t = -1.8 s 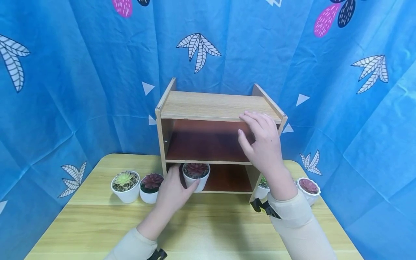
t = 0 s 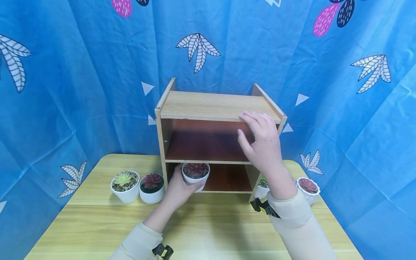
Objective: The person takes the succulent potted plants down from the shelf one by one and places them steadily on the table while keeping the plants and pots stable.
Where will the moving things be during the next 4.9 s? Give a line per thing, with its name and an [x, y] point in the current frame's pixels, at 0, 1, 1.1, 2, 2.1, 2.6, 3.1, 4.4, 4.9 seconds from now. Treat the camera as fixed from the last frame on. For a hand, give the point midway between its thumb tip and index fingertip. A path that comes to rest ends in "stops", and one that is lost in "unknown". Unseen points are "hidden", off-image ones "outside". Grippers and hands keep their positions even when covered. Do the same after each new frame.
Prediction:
white pot with dark red succulent: [196, 176] [194, 178] [193, 178] [190, 182] [189, 182] [183, 184] [175, 186] [148, 182] [131, 178]
left hand: [190, 172] [189, 175] [189, 176] [185, 181] [185, 182] [179, 184] [170, 185] [141, 182] [126, 175]

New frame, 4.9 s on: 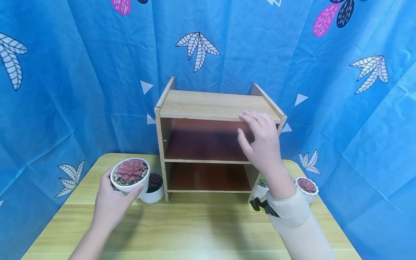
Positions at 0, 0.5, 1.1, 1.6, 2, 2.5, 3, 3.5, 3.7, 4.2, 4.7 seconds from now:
white pot with dark red succulent: [131, 177] [116, 173] [104, 173] [95, 174] [91, 175] [87, 177] [89, 181] [92, 184] [93, 185] [93, 187] [94, 188]
left hand: [125, 175] [108, 172] [96, 172] [89, 174] [84, 176] [79, 178] [80, 182] [84, 184] [85, 185] stops

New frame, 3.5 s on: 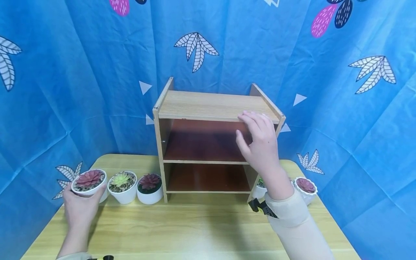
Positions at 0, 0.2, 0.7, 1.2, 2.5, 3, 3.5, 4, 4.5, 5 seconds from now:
left hand: [82, 185] [83, 186] [83, 188] [84, 189] [85, 191] [82, 192] [81, 188] [86, 179] [94, 168] [116, 159]

